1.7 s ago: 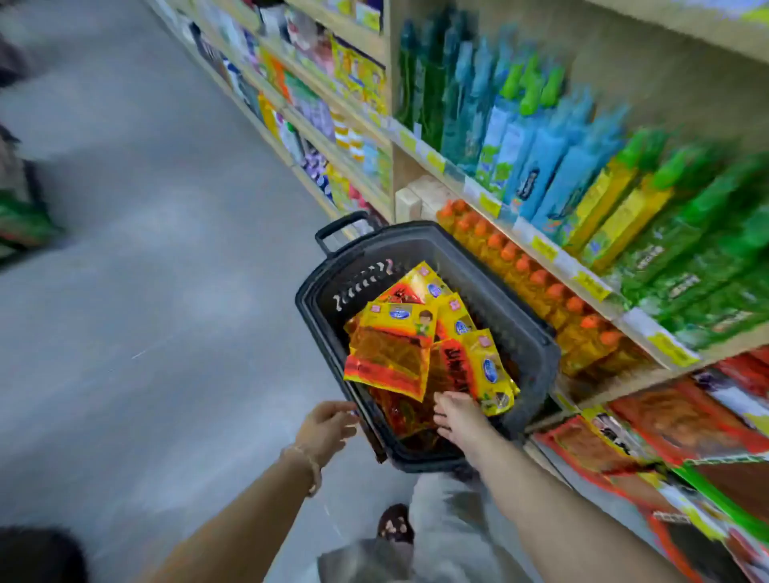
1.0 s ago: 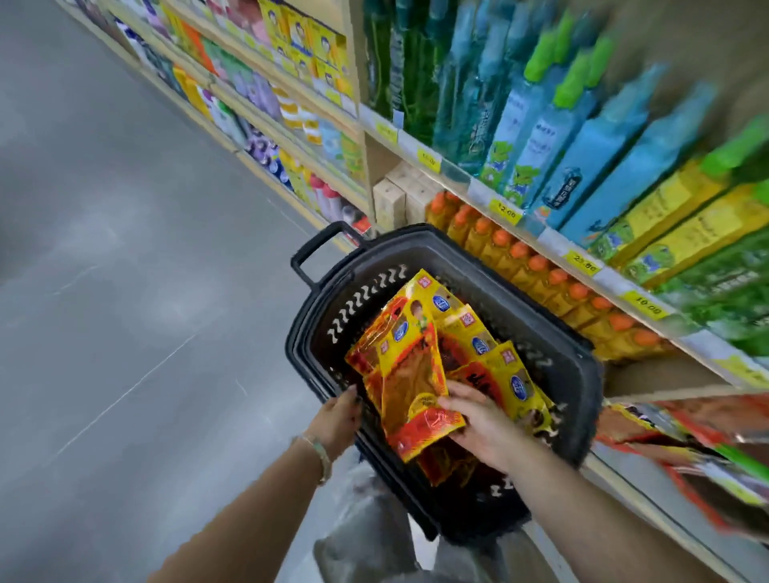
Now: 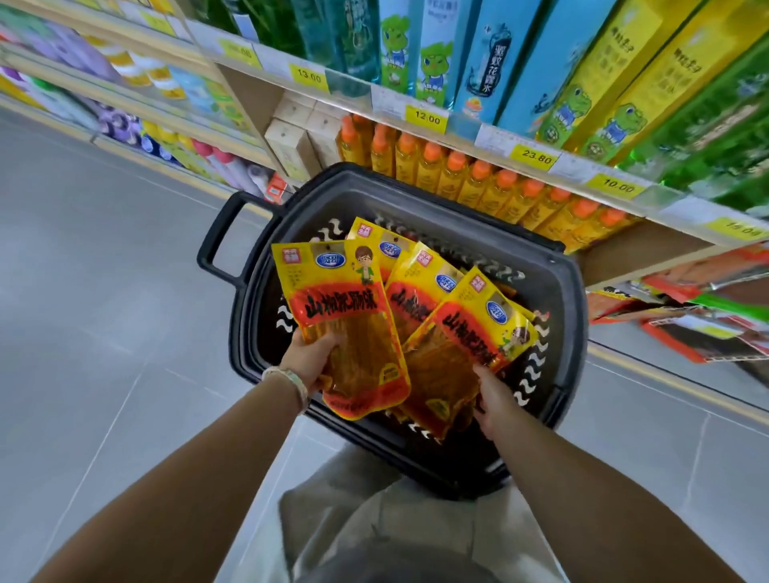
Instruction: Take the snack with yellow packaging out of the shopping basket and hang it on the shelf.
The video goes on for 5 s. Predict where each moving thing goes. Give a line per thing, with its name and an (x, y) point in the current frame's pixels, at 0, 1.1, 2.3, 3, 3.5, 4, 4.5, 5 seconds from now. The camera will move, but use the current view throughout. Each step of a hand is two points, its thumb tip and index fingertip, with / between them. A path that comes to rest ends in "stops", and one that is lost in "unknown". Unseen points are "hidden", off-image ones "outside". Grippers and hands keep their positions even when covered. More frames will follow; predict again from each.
yellow snack packet: (342, 327) (723, 432) hidden hidden hidden hidden hidden hidden
yellow snack packet: (460, 351) outside hidden hidden hidden hidden hidden hidden
left hand: (346, 336)/(331, 327) (663, 384)/(651, 393) unknown
right hand: (468, 361)/(466, 374) outside unknown

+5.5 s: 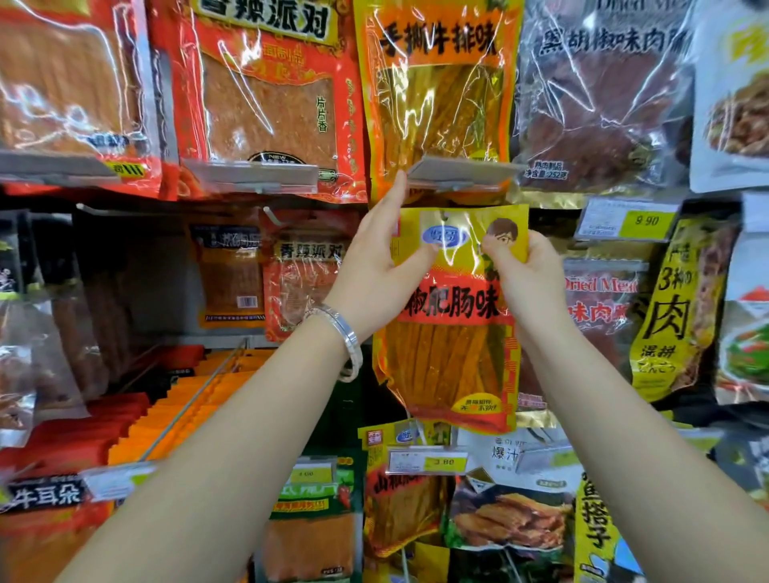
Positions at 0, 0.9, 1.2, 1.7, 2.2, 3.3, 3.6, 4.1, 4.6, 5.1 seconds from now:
yellow snack packet: (449, 319) (420, 291) (409, 279) (401, 279) stops
left hand: (433, 241)/(401, 167) (395, 335)/(384, 286) (383, 321)/(373, 273) (373, 366)/(380, 360) outside unknown
right hand: (485, 231)/(484, 239) (434, 326)/(432, 285) (422, 305)/(417, 273) (409, 366)/(403, 359) outside unknown

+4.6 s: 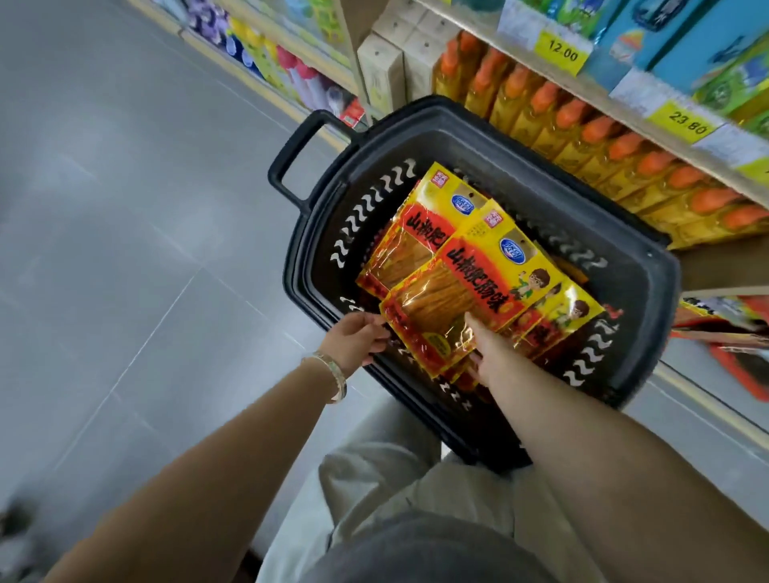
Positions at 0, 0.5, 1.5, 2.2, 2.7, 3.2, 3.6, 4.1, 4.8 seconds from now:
yellow snack packet: (466, 291) (460, 289) (416, 289) outside outside hidden hidden hidden hidden
yellow snack packet: (529, 319) (529, 319) (513, 326) outside outside hidden hidden hidden hidden
left hand: (378, 324)/(388, 322) (408, 268)/(391, 275) (420, 237)/(397, 271) outside outside unknown
right hand: (460, 314)/(471, 338) (466, 313)/(472, 298) (519, 331)/(525, 323) outside outside unknown

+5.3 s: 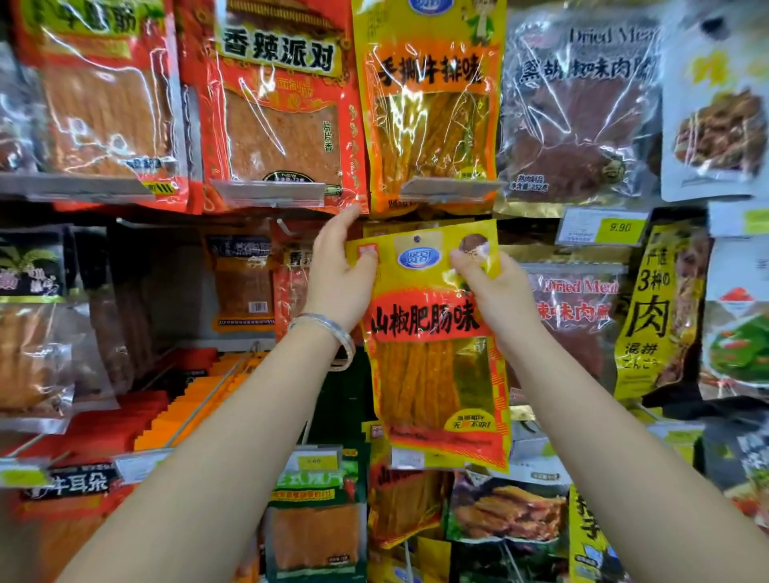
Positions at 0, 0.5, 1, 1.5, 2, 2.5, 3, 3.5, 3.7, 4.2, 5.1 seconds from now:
yellow snack packet: (433, 343) (451, 326) (460, 318) (455, 330) (426, 307) (412, 297) (402, 301) hidden hidden hidden hidden
yellow snack packet: (422, 309) (405, 329) (385, 351) (385, 351) (385, 351) (385, 351) (385, 351) hidden hidden hidden hidden
left hand: (370, 248)/(359, 203) (399, 244)/(400, 189) (397, 247)/(399, 189) (407, 270)/(406, 228) (399, 334)/(392, 282) (392, 323)/(383, 276) (354, 398)/(362, 394) outside unknown
right hand: (449, 247)/(452, 259) (470, 240)/(471, 258) (470, 229)/(480, 237) (465, 237)/(472, 243) (461, 300)/(481, 254) (441, 313)/(436, 271) (400, 392)/(398, 382) outside outside unknown

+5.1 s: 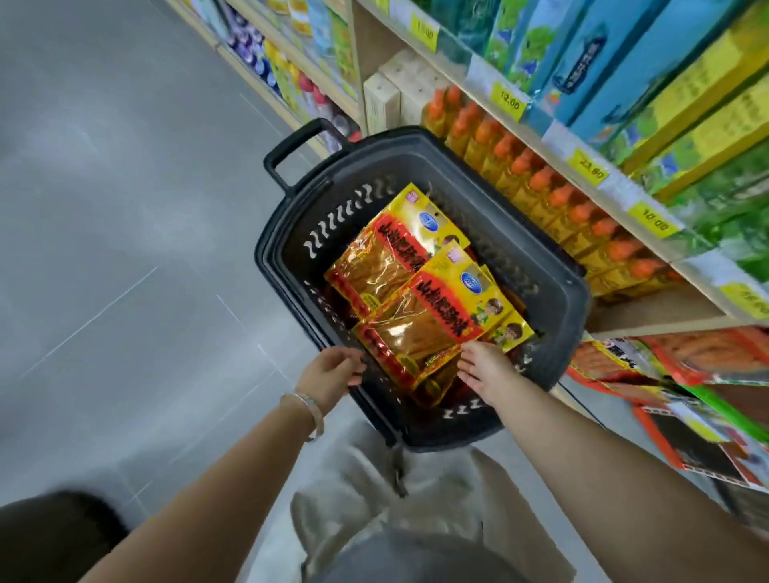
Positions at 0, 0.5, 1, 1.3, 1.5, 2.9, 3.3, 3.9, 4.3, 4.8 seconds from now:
yellow snack packet: (430, 319) (440, 307) (408, 272) (366, 275) (368, 272) (563, 399) outside outside hidden hidden
yellow snack packet: (502, 337) (502, 337) (502, 337) (455, 337) (458, 338) outside outside outside outside hidden
left hand: (353, 357)/(363, 355) (358, 309)/(368, 306) (396, 255)/(385, 265) (362, 252)/(352, 262) (362, 251)/(352, 261) (579, 380)/(541, 344) outside outside unknown
right hand: (461, 345)/(458, 343) (465, 311)/(471, 325) (466, 293)/(458, 297) (471, 347)/(468, 356) (470, 338)/(473, 358) outside outside outside outside unknown

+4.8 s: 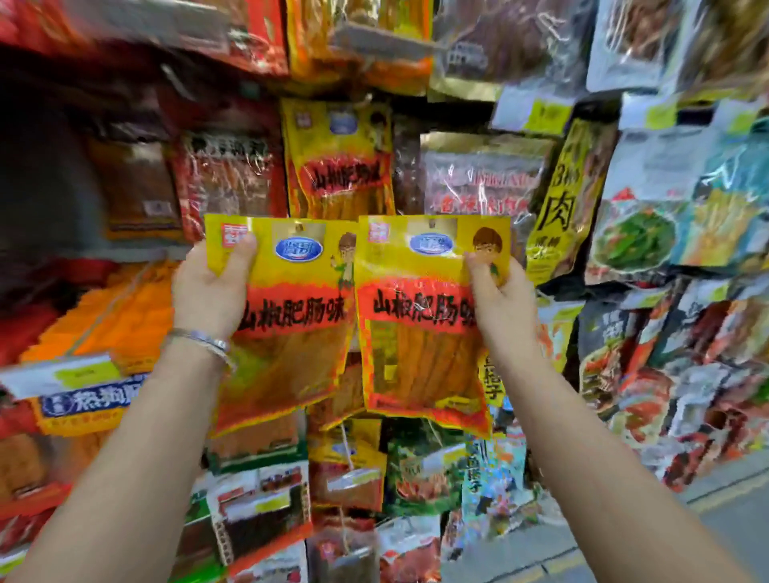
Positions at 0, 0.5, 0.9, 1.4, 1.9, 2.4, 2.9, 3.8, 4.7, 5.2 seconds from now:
yellow snack packet: (284, 322) (226, 292) (211, 281) (208, 272) (233, 260) (272, 239) (304, 225) (331, 214) (363, 218) (331, 205)
yellow snack packet: (430, 320) (373, 214) (373, 211) (376, 213) (346, 201) (368, 174) stops
left hand: (251, 235)/(252, 242) (184, 190)/(184, 207) (160, 173)/(161, 187) (153, 159)/(157, 171) (185, 147)/(186, 157) (231, 131)/(230, 138) (274, 109)/(254, 87) (288, 93)/(324, 34) (315, 132)/(326, 35) (314, 145)/(328, 36)
right hand: (469, 252)/(466, 263) (407, 125)/(397, 142) (410, 131)/(405, 145) (413, 127)/(409, 155) (383, 137)/(382, 146) (380, 152)/(382, 156) (372, 144)/(387, 154) (367, 98)/(371, 110) (413, 102)/(424, 107) (363, 185)/(373, 122)

